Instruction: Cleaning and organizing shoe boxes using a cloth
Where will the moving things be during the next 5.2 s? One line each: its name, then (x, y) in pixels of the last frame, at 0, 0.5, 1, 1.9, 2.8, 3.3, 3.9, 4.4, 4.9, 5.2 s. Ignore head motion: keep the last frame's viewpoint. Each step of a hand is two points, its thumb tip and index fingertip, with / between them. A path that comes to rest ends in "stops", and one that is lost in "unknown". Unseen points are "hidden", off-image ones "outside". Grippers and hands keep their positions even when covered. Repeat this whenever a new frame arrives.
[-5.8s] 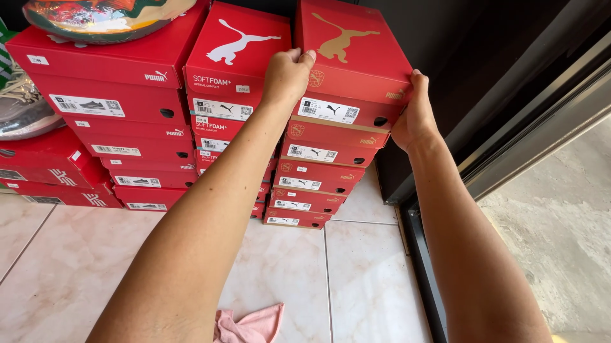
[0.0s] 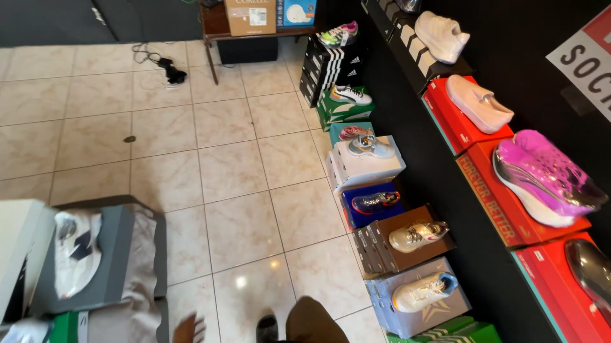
pink cloth: hidden (357, 249) (342, 241) (310, 198) (218, 241) (248, 206) (287, 235) stops
stack of white shoe boxes: (366, 167) (366, 167) (366, 167) (366, 167) (366, 167) (366, 167) (366, 167) (345, 207) (346, 209) (348, 213)

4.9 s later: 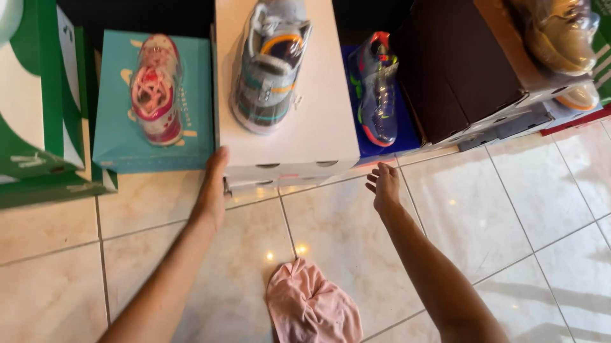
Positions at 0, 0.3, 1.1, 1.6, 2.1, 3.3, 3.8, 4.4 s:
stack of white shoe boxes: (284, 103) (266, 102) (266, 102) (266, 102) (309, 97) (312, 99) (332, 114) (332, 114)
grey sneaker with orange swoosh: (270, 65) (270, 65) (270, 65) (270, 65) (270, 65) (298, 46) (309, 55) (313, 36)
left hand: (231, 144)/(218, 149) (233, 198)/(217, 197) (345, 179)/(326, 157) (197, 169)/(211, 174) (267, 125)/(254, 127) (234, 48)/outside (312, 48)/(251, 0) (289, 63)/(273, 28)
right hand: (381, 162)/(381, 163) (371, 148)/(370, 152) (372, 136)/(392, 142) (395, 136)/(367, 138) (373, 118)/(370, 105) (378, 122)/(368, 117) (380, 129)/(369, 127) (348, 92)/(377, 44)

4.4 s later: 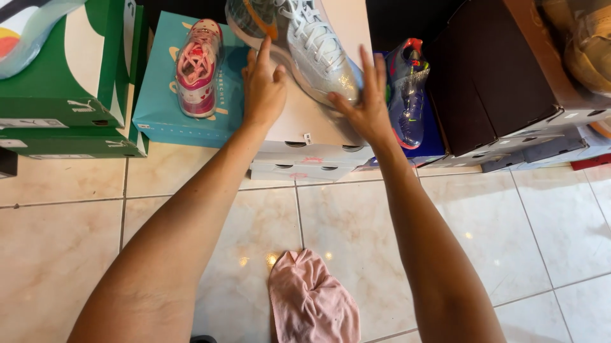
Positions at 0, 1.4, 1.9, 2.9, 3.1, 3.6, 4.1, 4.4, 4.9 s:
stack of white shoe boxes: (310, 107) (310, 107) (310, 107) (309, 96) (309, 91) (309, 90) (322, 92) stops
grey sneaker with orange swoosh: (301, 46) (337, 45) (334, 50) (320, 48) stops
left hand: (281, 70)/(267, 37) (338, 116)/(304, 52) outside (274, 103)/(253, 93) (267, 100)/(259, 109) (268, 106)/(253, 118) (283, 105)/(269, 116) (280, 111)/(267, 121) (278, 107)/(267, 121)
right hand: (330, 98)/(358, 55) (319, 133)/(376, 93) (336, 160)/(366, 103) (341, 98)/(360, 78) (363, 113)/(370, 113) (385, 128)/(358, 130) (398, 118)/(369, 123) (396, 120)/(367, 127) (395, 125)/(371, 135)

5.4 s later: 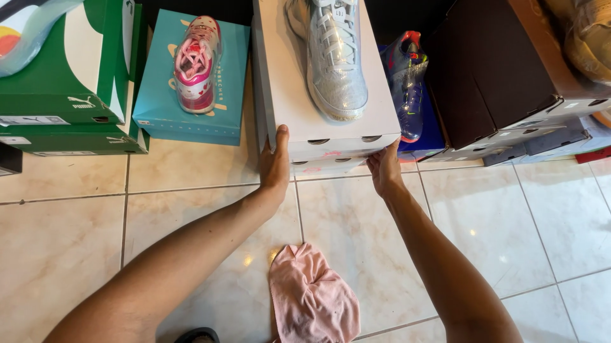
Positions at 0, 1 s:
stack of white shoe boxes: (327, 95) (315, 83)
left hand: (287, 123)/(272, 135) (178, 114)/(172, 137)
right hand: (406, 133)/(378, 142) (321, 208)/(319, 206)

